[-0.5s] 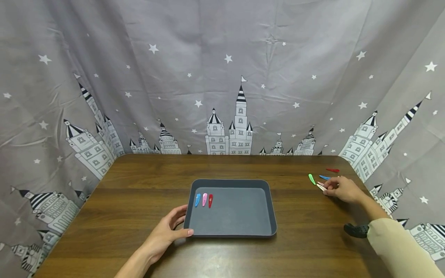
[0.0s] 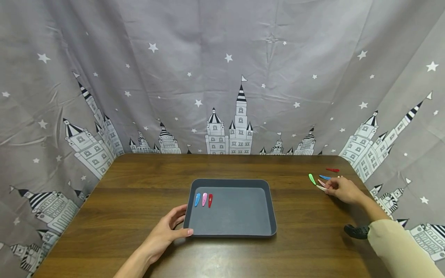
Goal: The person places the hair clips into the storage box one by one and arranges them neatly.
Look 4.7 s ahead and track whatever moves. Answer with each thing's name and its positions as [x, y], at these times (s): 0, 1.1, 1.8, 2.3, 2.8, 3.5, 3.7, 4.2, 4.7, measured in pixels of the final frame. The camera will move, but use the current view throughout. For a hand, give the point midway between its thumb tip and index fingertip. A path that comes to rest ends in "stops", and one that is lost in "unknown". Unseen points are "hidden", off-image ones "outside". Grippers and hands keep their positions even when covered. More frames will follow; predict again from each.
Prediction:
white hair clip: [322, 183] [303, 180] [284, 178] [268, 180] [246, 184] [220, 197] [218, 198] stops
right hand: [316, 191] [298, 183] [280, 180] [265, 181] [243, 185] [217, 194] [212, 195] [209, 197] [207, 197]

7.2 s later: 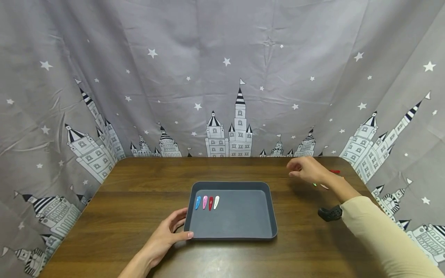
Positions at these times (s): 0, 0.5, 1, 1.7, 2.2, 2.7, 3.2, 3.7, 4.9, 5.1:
green hair clip: [315, 185] [315, 185] [315, 185] [311, 179] [310, 179] [312, 176] [305, 179] [292, 179] [260, 183] [254, 186]
right hand: [280, 172] [294, 170] [302, 175] [303, 179] [302, 180] [303, 176] [294, 176] [283, 176] [251, 180] [244, 183]

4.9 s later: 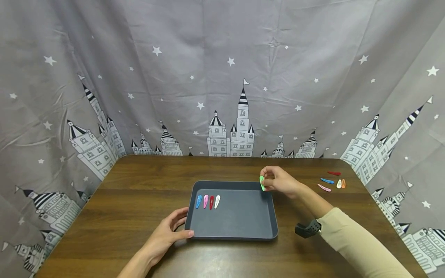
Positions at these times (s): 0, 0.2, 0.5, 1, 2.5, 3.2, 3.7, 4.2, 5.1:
green hair clip: [262, 183] [256, 186] [246, 189] [231, 195] [223, 202] stops
right hand: [253, 180] [245, 183] [236, 187] [222, 194] [214, 197] [225, 193] [240, 191] [254, 183] [294, 171]

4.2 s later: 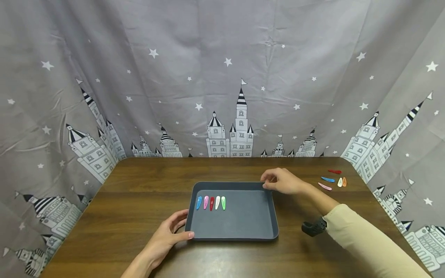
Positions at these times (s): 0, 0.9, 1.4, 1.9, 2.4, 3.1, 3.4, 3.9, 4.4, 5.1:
light pink hair clip: [325, 186] [325, 186] [325, 186] [325, 186] [325, 186] [324, 187] [324, 188] [325, 187] [319, 182] [301, 179]
right hand: [254, 183] [294, 170] [310, 171] [317, 175] [319, 184] [320, 189] [321, 190] [320, 188] [312, 182] [294, 178]

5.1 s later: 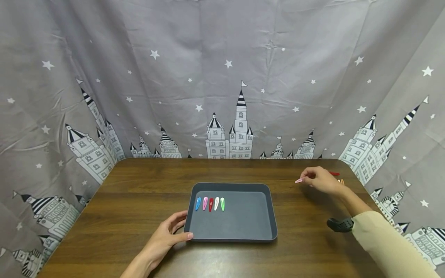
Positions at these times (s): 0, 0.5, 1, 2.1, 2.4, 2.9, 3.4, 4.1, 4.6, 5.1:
light pink hair clip: [300, 181] [283, 183] [268, 186] [232, 206] [229, 206] stops
right hand: [293, 180] [275, 182] [261, 184] [223, 201] [220, 202] [219, 201] [219, 201] [228, 197] [239, 192] [254, 186]

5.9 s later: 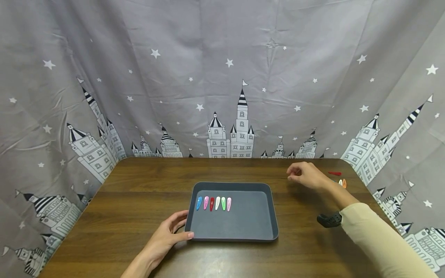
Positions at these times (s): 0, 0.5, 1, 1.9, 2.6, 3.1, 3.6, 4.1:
blue hair clip: [327, 181] [327, 181] [327, 181] [327, 181] [327, 183] [330, 181] [329, 178] [314, 173]
right hand: [279, 176] [300, 174] [314, 175] [322, 181] [323, 183] [325, 182] [323, 178] [306, 173]

